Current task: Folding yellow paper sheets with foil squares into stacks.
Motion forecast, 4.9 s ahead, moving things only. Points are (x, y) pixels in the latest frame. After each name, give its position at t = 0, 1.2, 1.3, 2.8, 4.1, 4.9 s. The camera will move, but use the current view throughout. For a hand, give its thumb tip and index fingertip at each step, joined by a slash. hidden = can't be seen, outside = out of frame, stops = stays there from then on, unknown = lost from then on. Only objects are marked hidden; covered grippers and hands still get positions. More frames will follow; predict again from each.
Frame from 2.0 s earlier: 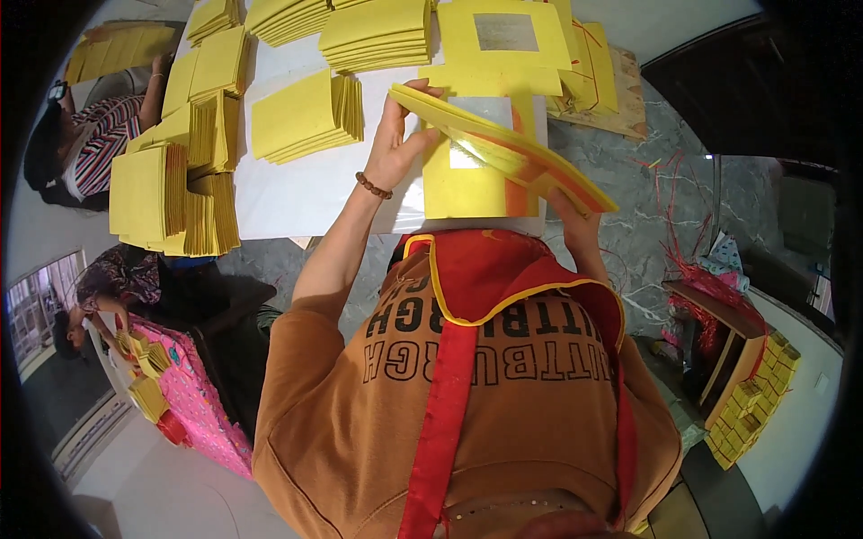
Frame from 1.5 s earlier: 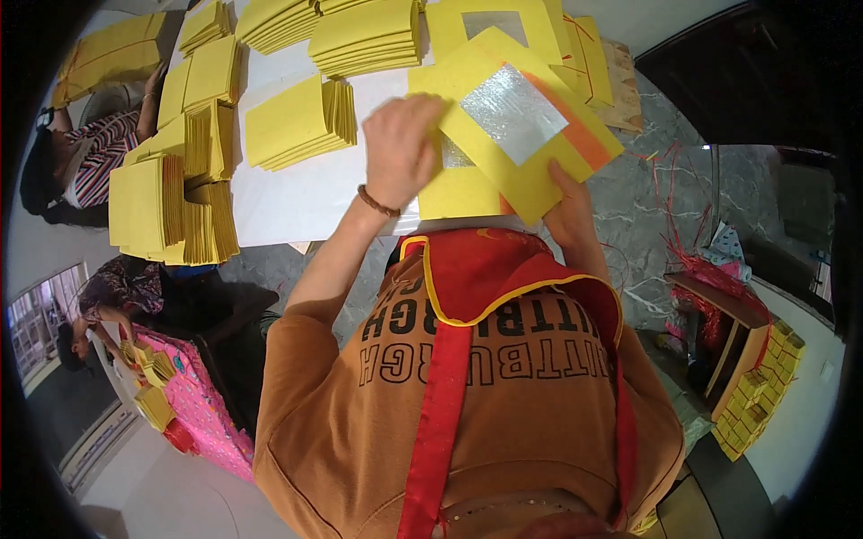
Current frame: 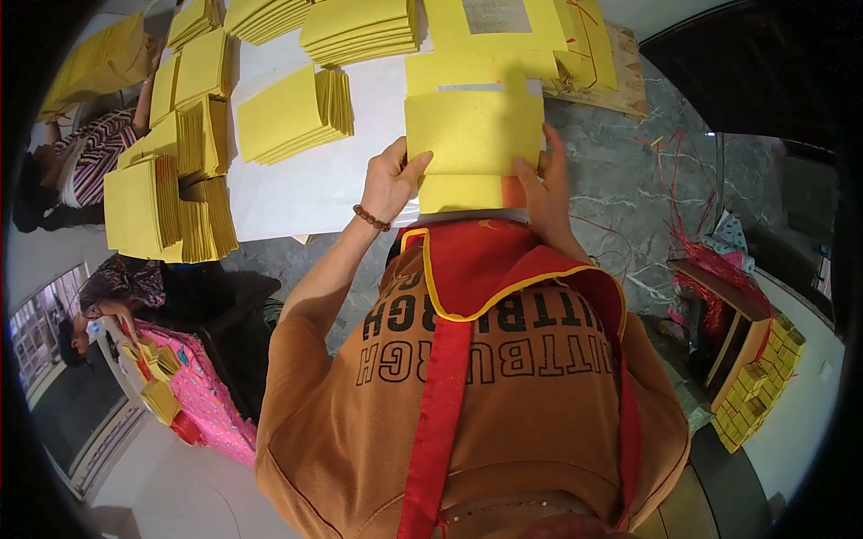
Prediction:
yellow paper sheet with foil square: (473, 133) (472, 128) (473, 127) (266, 114) (280, 110) (280, 110)
yellow paper sheet with foil square: (469, 191) (469, 191) (469, 191) (469, 191) (469, 191) (473, 123)
left hand: (427, 154)/(424, 150) (487, 160)/(487, 119) (485, 161)/(487, 119) (267, 138)/(277, 106) (365, 155)/(369, 104) (463, 185)/(464, 180)
right hand: (522, 158)/(535, 130) (506, 151)/(525, 121) (504, 153)/(530, 118) (534, 145)/(530, 132) (543, 144)/(540, 130) (528, 136)/(512, 134)

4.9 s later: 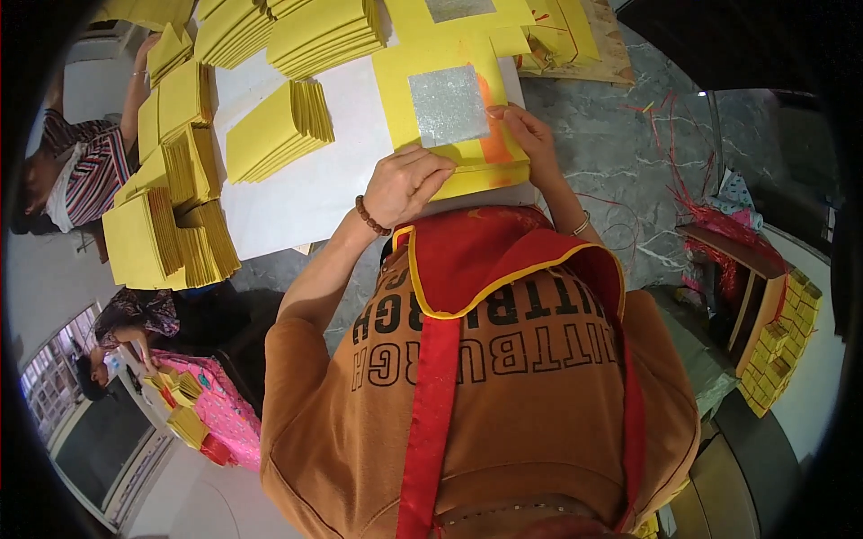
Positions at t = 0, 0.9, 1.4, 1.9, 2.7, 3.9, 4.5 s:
left hand: (447, 174)/(447, 168) (433, 158)/(436, 161) (430, 155)/(433, 157) (424, 182)/(423, 135) (415, 144)/(409, 142) (478, 144)/(468, 98) (467, 158)/(472, 115)
right hand: (508, 116)/(492, 116) (526, 106)/(492, 114) (529, 107)/(494, 112) (497, 143)/(495, 127) (503, 142)/(501, 121) (494, 123)/(509, 96) (505, 132)/(505, 108)

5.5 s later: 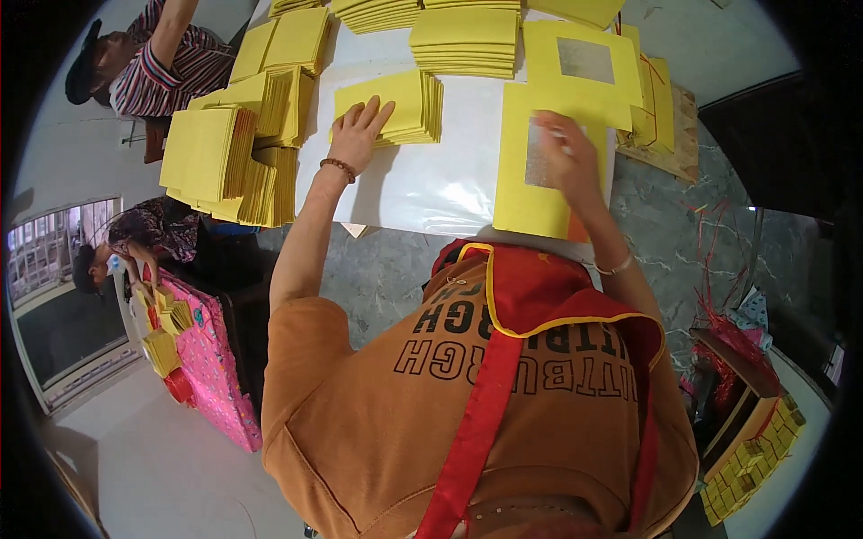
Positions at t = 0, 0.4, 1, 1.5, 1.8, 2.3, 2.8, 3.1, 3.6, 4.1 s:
stack of folded yellow paper: (387, 110) (389, 113) (391, 121) (408, 125) (418, 115) (454, 100) (445, 109) stops
left hand: (367, 136)/(388, 106) (370, 120)/(356, 117) (372, 127)/(377, 114) (394, 168)/(394, 134) (385, 127)/(388, 97) (396, 92)/(397, 55) (395, 92)/(389, 70) (394, 91)/(390, 72) (411, 89)/(387, 73) (419, 83)/(387, 76)
right hand: (542, 135)/(537, 116) (410, 121)/(435, 94) (429, 128)/(451, 98) (430, 147)/(456, 90) (445, 116)/(458, 91) (505, 109)/(468, 103) (491, 114)/(456, 109) (494, 120)/(462, 111) (491, 119)/(453, 112) (487, 117)/(453, 110)

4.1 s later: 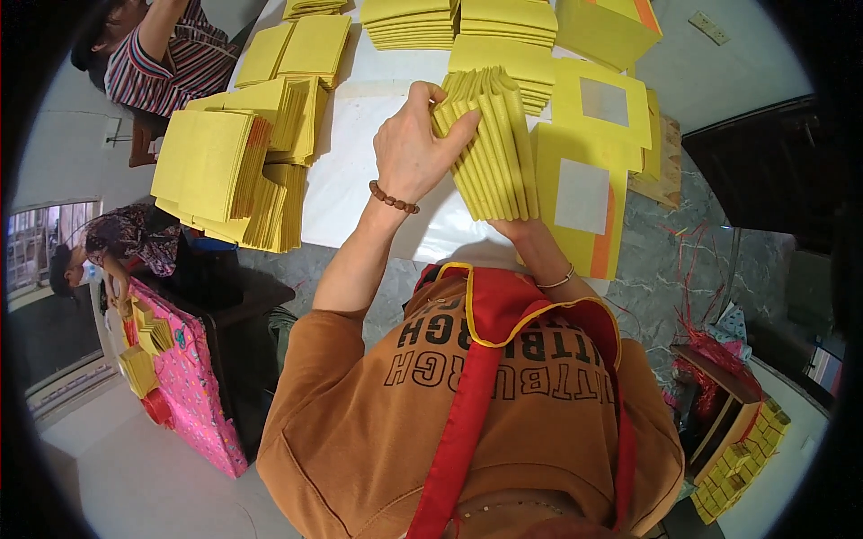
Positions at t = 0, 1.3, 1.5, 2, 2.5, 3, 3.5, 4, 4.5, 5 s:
stack of folded yellow paper: (488, 144) (437, 138) (434, 138) (434, 130) stops
left hand: (477, 115)/(438, 102) (400, 142)/(393, 121) (397, 142)/(388, 123) (377, 125)/(366, 114) (542, 201)/(525, 166) (559, 266)/(580, 229) (568, 249)/(565, 244) (561, 236)/(555, 237) (558, 230)/(556, 234) (568, 253)/(590, 240)
right hand: (519, 153)/(485, 141) (466, 124)/(463, 122) (469, 111)/(464, 117) (548, 116)/(537, 111) (637, 209)/(629, 194) (633, 217)/(619, 201) (624, 219)/(603, 218) (622, 220)/(602, 216) (602, 248)/(599, 216) (604, 242)/(598, 219)

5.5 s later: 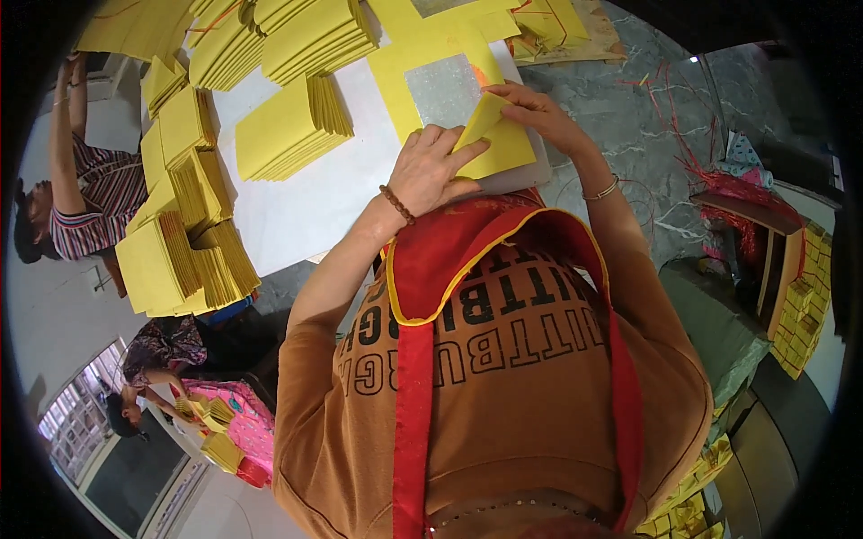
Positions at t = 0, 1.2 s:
left hand: (474, 186)/(487, 146) (423, 156)/(431, 123)

